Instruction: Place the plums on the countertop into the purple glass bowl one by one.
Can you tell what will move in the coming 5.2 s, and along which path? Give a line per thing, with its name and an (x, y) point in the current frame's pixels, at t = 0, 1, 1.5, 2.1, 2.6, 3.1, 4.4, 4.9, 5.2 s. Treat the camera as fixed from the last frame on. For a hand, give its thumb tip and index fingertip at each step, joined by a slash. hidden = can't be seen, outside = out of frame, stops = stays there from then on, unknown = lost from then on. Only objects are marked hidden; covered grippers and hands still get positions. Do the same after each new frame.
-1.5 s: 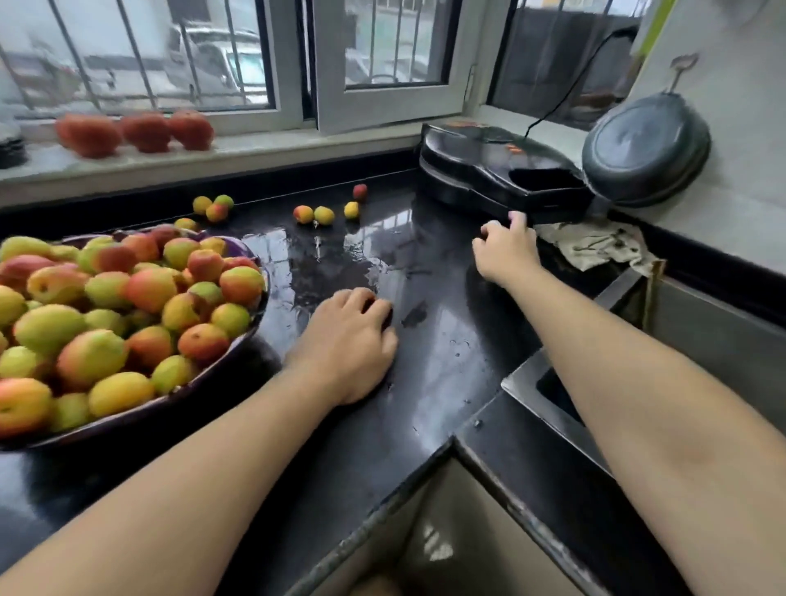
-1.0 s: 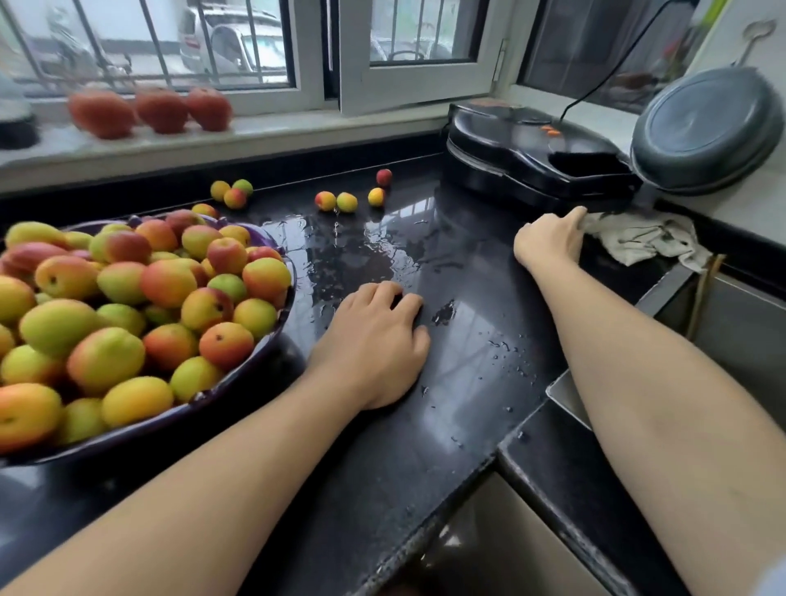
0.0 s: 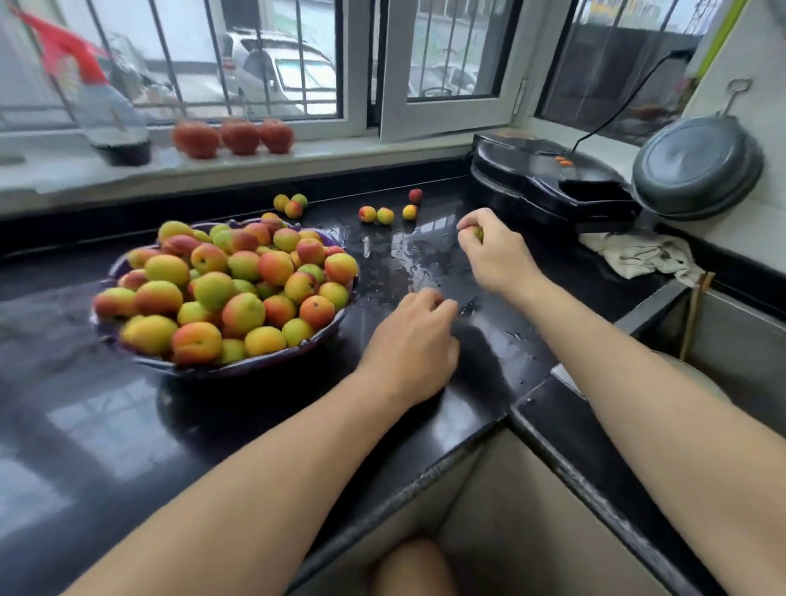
purple glass bowl of plums: (225, 301) (171, 301) outside (28, 312) (36, 318) (39, 316) (64, 300) (93, 308) (91, 306)
red and yellow plum: hidden hidden (186, 231) (35, 185) hidden hidden hidden hidden hidden
yellow-green blushed plum: hidden hidden hidden hidden (221, 228) (221, 228) (221, 228) (239, 229) (248, 230)
left hand: (443, 331)/(444, 318) (25, 264)/(99, 258) outside outside outside outside outside outside outside
right hand: (466, 231)/(458, 231) (305, 202)/(267, 253) (204, 230)/(202, 230) (12, 157)/(31, 180) (173, 172)/(168, 170) (242, 244)/(236, 222) (228, 248)/(236, 221) (236, 240)/(240, 222) (245, 231)/(251, 223)

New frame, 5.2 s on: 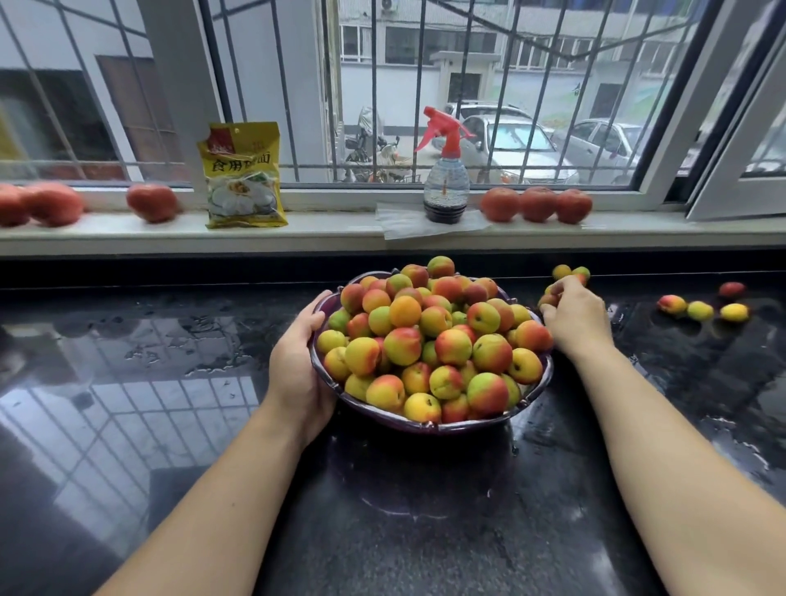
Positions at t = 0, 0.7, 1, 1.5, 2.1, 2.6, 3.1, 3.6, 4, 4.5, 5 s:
orange-red plum: (577, 282) (577, 282) (577, 282) (577, 282) hidden hidden (575, 275) (448, 245) (434, 283) stops
yellow plum: (561, 272) (561, 272) (561, 272) (561, 272) (561, 272) (561, 272) (561, 272) hidden hidden hidden (535, 237)
right hand: (545, 303)/(551, 295) (552, 247)/(543, 246) (532, 305)/(545, 278) (558, 315)/(565, 307) (437, 241)/(429, 241) (558, 303)/(565, 279) (562, 294)/(562, 282) (447, 237)/(446, 237) (529, 249)/(521, 250) (546, 283)/(557, 264) (509, 239)/(507, 236)

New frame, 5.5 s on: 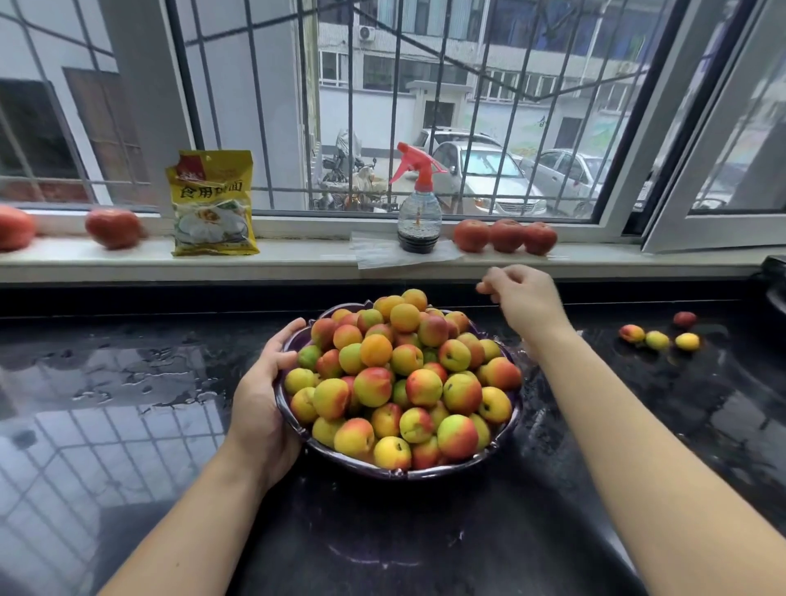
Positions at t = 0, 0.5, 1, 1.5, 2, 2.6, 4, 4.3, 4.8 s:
purple glass bowl of plums: (398, 392) (398, 394) (395, 393) (397, 390) (396, 388) (437, 379) (480, 386) (503, 395) (505, 396)
green plum: hidden hidden (498, 300) (445, 301) (472, 300) (485, 309) (485, 309) hidden hidden
left hand: (292, 356)/(307, 324) (293, 355)/(309, 325) (293, 356)/(309, 324) (292, 356)/(308, 325) (291, 356)/(308, 326) (337, 348)/(339, 340) (373, 369)/(376, 340) (384, 368)/(387, 383) (388, 372)/(396, 370)
right hand: (491, 271)/(480, 285) (514, 308)/(530, 296) (492, 288)/(494, 280) (459, 278)/(439, 299) (465, 295)/(459, 287) (567, 325)/(522, 342) (605, 318)/(594, 315) (644, 367)/(636, 344) (634, 345)/(648, 348)

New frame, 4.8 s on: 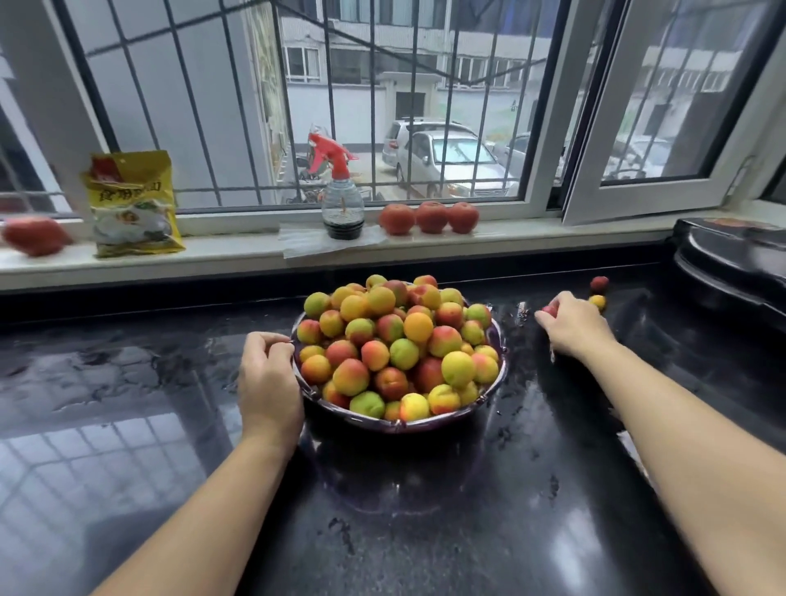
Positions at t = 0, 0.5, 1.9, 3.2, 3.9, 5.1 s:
purple glass bowl of plums: (398, 360) (396, 361) (437, 347) (438, 350) (440, 345) (232, 428)
bright yellow plum: (597, 302) (597, 302) (561, 310) hidden hidden hidden
dark red plum: (599, 284) (599, 284) (599, 284) hidden (538, 282) hidden
left hand: (283, 346)/(294, 345) (286, 339)/(295, 342) (324, 314)/(363, 319) (319, 322)/(361, 321) (337, 317)/(361, 323) (103, 318)/(142, 312)
right hand: (538, 309)/(552, 310) (408, 273)/(409, 261) (553, 310)/(556, 299) (567, 291)/(584, 276) (536, 267)/(532, 275) (362, 398)/(357, 393)

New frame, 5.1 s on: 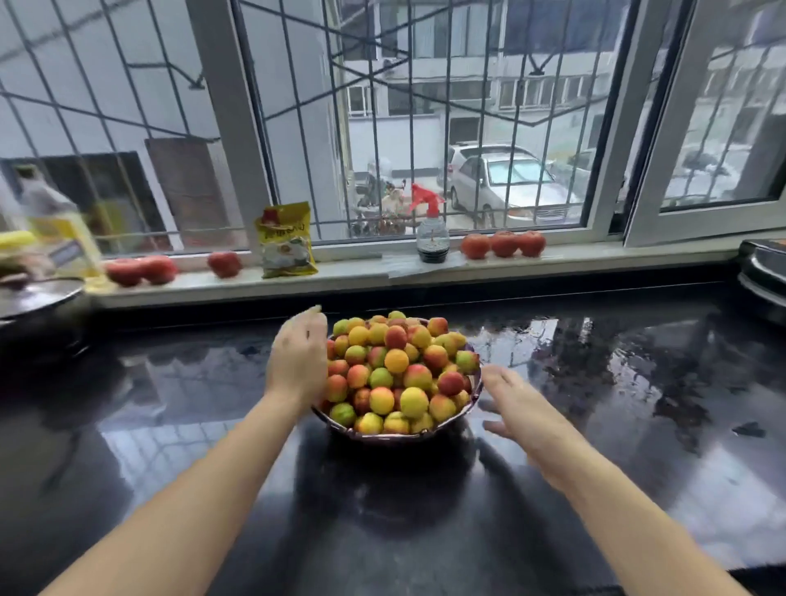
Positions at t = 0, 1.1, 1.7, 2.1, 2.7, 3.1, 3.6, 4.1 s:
left hand: (322, 313)/(326, 312) (328, 358)/(348, 344) (313, 340)/(316, 313) (317, 348)/(320, 331) (363, 325)/(372, 311) (365, 335)/(367, 318) (353, 341)/(363, 317) (411, 350)/(409, 320)
right hand: (478, 364)/(468, 367) (421, 334)/(427, 318) (437, 360)/(448, 373) (358, 313)/(362, 315) (377, 341)/(381, 314) (402, 293)/(406, 287) (426, 298)/(422, 318) (434, 332)/(426, 314)

